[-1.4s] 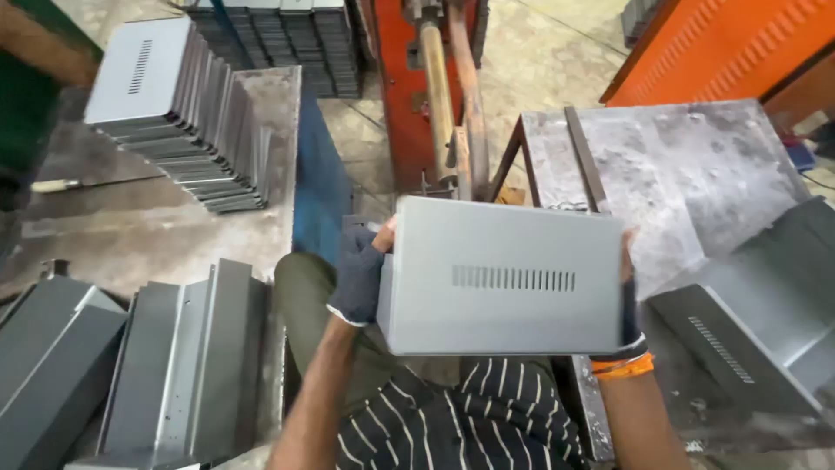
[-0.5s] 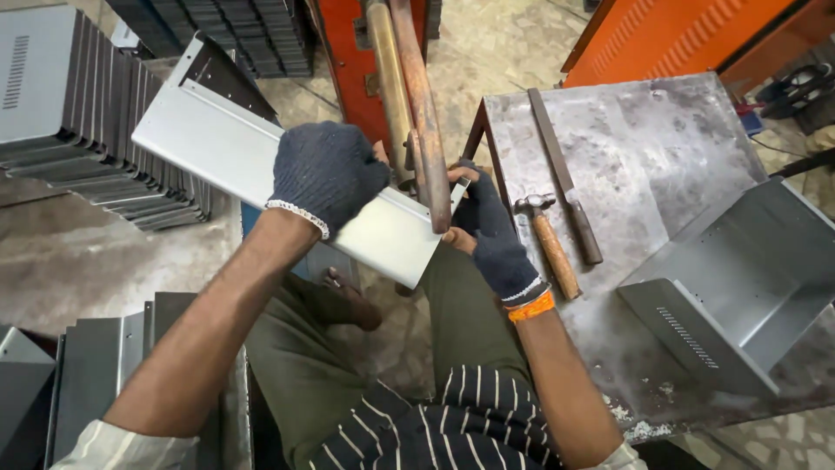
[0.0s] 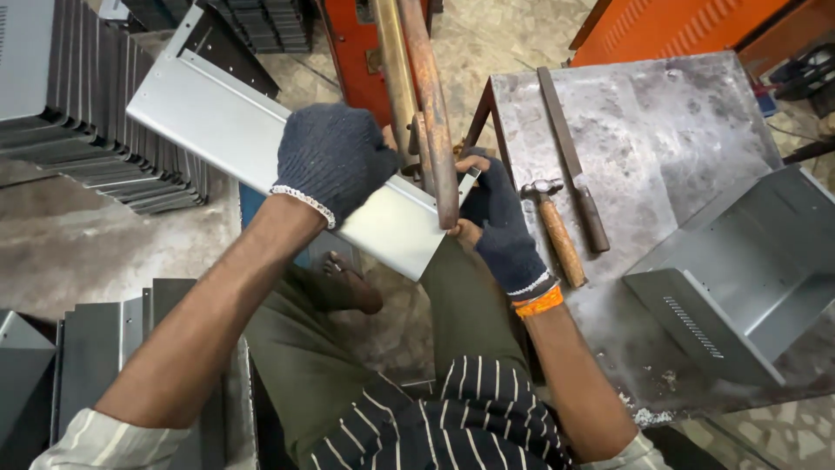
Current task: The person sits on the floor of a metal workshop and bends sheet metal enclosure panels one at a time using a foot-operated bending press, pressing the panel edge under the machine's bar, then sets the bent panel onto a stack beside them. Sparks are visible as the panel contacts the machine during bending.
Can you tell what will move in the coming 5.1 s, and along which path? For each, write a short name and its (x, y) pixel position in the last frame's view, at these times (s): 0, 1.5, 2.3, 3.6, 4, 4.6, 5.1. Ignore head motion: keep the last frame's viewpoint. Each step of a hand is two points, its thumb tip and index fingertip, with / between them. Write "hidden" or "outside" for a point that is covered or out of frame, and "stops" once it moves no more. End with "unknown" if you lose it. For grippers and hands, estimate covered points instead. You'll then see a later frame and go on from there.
grey vented metal enclosure: (294, 157) (319, 233) (340, 259) (831, 246) (779, 273) (743, 214) (719, 169)
grey vented metal enclosure: (741, 274) (741, 274) (741, 274) (741, 274) (767, 311) (698, 252) (671, 192)
wooden-handled ball-peen hammer: (557, 231) (561, 223) (553, 345) (572, 237) stops
left hand: (391, 140)/(359, 156) (403, 193)/(379, 216) (399, 209)/(383, 237) (660, 311)/(657, 288) (688, 312)/(746, 288) (663, 208)/(663, 210) (640, 210)/(681, 171)
right hand: (446, 224)/(462, 172) (542, 212)/(561, 201) (543, 336)/(535, 324) (809, 178)/outside (793, 185)/(793, 189) (720, 240)/(730, 255) (689, 179)/(693, 191)

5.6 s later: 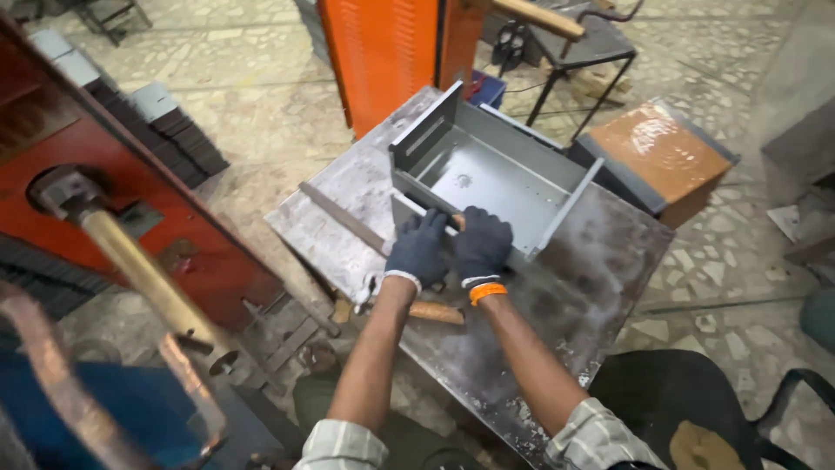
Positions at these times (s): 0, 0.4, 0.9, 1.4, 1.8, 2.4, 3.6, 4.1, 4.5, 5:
grey vented metal enclosure: (493, 176) (502, 196) (374, 294) stops
grey U-shaped metal chassis: hidden hidden hidden outside outside outside outside outside hidden (239, 344)
left hand: (447, 260)/(446, 217) (441, 287)/(447, 240) (280, 444)/(274, 426) outside outside outside outside outside outside outside/(232, 448)
right hand: (458, 217)/(466, 223) (460, 228)/(468, 220) (326, 427)/(325, 414) outside outside outside outside outside (275, 430)/(251, 291) (323, 383)/(309, 352)

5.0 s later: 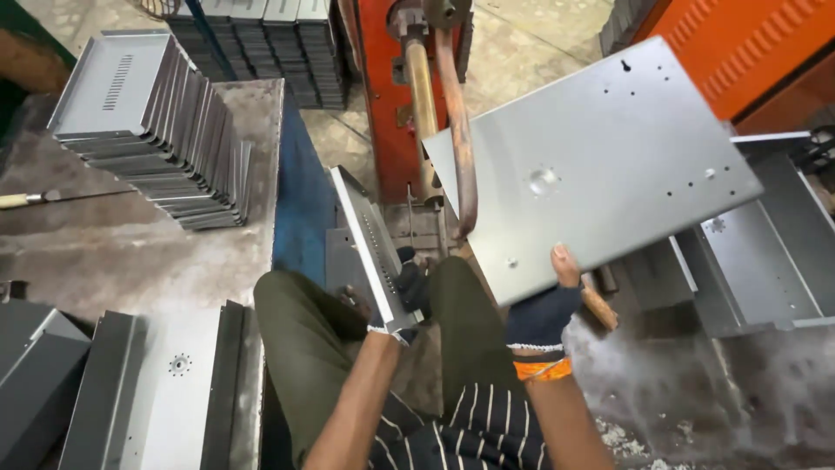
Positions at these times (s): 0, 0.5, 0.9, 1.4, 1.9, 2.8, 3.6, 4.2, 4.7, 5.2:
grey U-shaped metal chassis: (587, 170) (533, 188) (534, 193) (530, 163) (541, 129) (539, 134) (540, 151) (545, 149) (539, 139) (541, 132)
grey vented end panel: (373, 248) (391, 251) (418, 238) (416, 216) (430, 176) (425, 181) (518, 257) (517, 257) (520, 246) (543, 241)
left hand: (376, 261)/(410, 246) (385, 252)/(406, 267) (401, 227)/(429, 235) (459, 277)/(411, 213) (479, 257)/(419, 167) (479, 261)/(417, 181) (438, 224)/(453, 201) (439, 225)/(454, 200) (440, 215)/(451, 201) (460, 240)/(462, 205)
right hand: (563, 251)/(555, 226) (522, 272)/(512, 255) (490, 295)/(513, 267) (524, 252)/(514, 237) (529, 204)/(515, 193) (531, 203)/(513, 190) (614, 203)/(591, 196) (617, 201)/(593, 194) (602, 207)/(576, 196) (596, 205)/(570, 193)

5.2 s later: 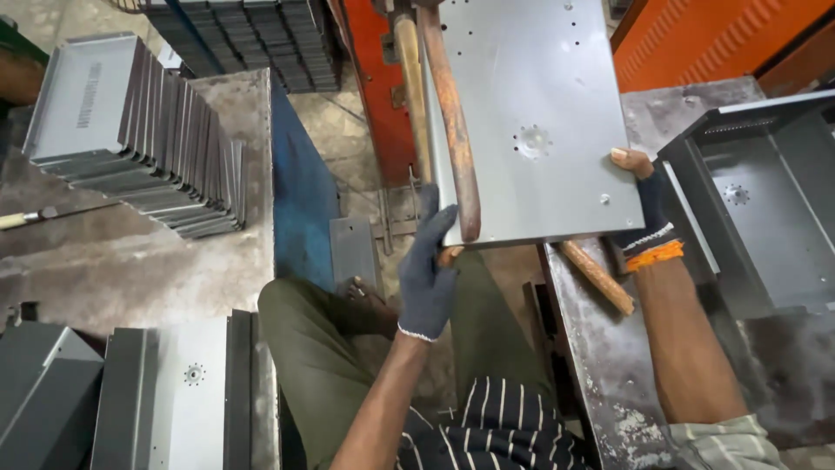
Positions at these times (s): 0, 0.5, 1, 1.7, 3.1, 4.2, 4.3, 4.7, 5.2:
grey U-shaped metal chassis: (532, 124) (498, 122) (464, 130) (440, 136) (580, 197) (568, 171) (564, 167) (566, 181) (450, 318)
grey vented end panel: (541, 243) (496, 241) (454, 250) (414, 248) (449, 246) (436, 213) (434, 211) (443, 233) (425, 319)
left hand: (453, 249)/(451, 213) (403, 239)/(396, 203) (360, 233)/(368, 215) (327, 229)/(346, 235) (461, 254)/(439, 181) (455, 216)/(431, 161) (452, 213)/(429, 160) (391, 201)/(432, 174) (341, 272)/(372, 256)
right hand: (597, 197)/(569, 184) (581, 166)/(551, 153) (540, 180)/(523, 173) (519, 186)/(496, 172) (511, 169)/(542, 190) (506, 145)/(531, 164) (499, 142)/(525, 157) (496, 149)/(530, 164) (543, 264)/(542, 292)

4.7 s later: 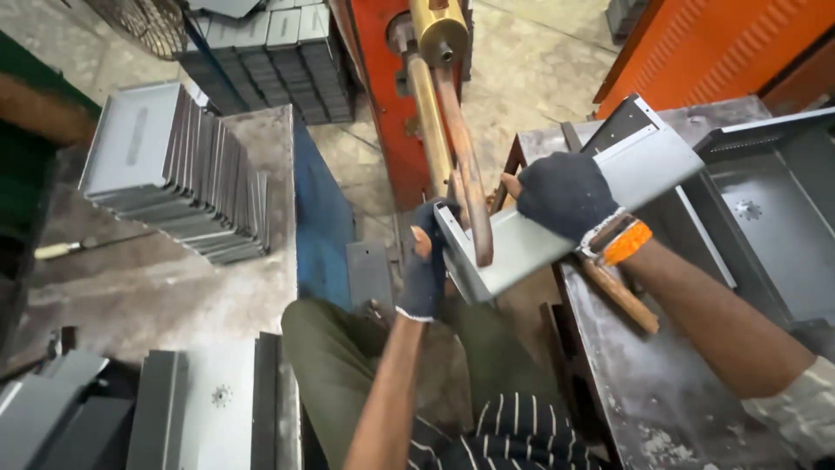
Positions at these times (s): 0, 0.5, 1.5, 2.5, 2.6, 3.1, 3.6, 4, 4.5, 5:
grey U-shaped metal chassis: (571, 202) (467, 336) (360, 216) (369, 220) (370, 214) (374, 197) (379, 222) (390, 333) (683, 435) outside
grey vented end panel: (457, 255) (442, 337) (491, 254) (499, 252) (497, 247) (502, 238) (504, 267) (528, 336) outside outside
left hand: (407, 226)/(444, 199) (361, 294)/(390, 278) (439, 198)/(413, 215) (452, 209)/(425, 208) (457, 204)/(430, 210) (462, 195)/(439, 196) (466, 213)/(440, 215) (467, 291)/(445, 308) outside (654, 328)/(649, 320)
right hand: (504, 175)/(536, 188) (553, 281)/(554, 308) (484, 265)/(496, 217) (494, 248)/(498, 218) (497, 242)/(501, 212) (504, 233)/(507, 203) (511, 272)/(514, 214) (550, 336)/(523, 264) outside (827, 205)/outside

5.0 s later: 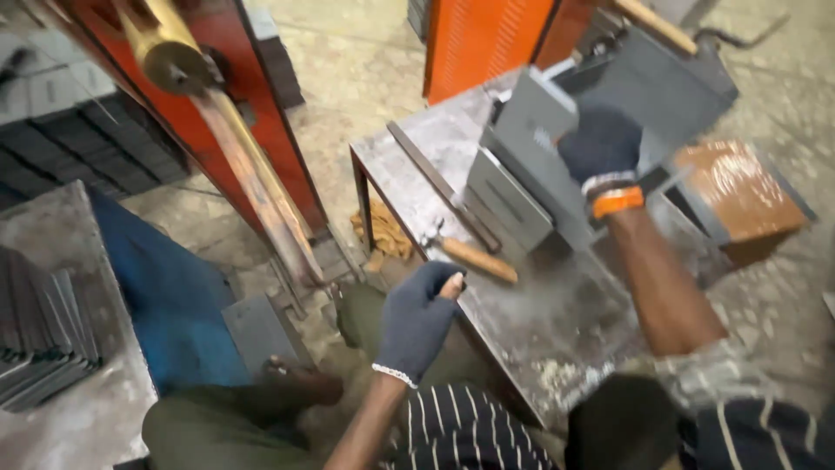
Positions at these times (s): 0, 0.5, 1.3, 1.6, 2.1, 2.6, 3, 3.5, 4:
grey U-shaped metal chassis: (620, 111) (474, 175) stops
grey U-shaped metal chassis: outside outside outside outside (119, 408) (119, 362) outside (398, 145) (332, 222)
grey vented end panel: outside outside outside outside outside outside outside (217, 339) (253, 328)
left hand: (460, 278)/(459, 273) (387, 290)/(387, 296) outside outside/(144, 428) outside outside outside/(96, 441) (241, 337)/(253, 307) (252, 338)/(279, 340)
right hand: (565, 135)/(579, 129) (439, 217)/(444, 207) outside outside/(141, 409) (243, 421)/(228, 338) (200, 414)/(233, 335) (101, 423)/(128, 321) (452, 209)/(428, 157) (377, 290)/(354, 273)

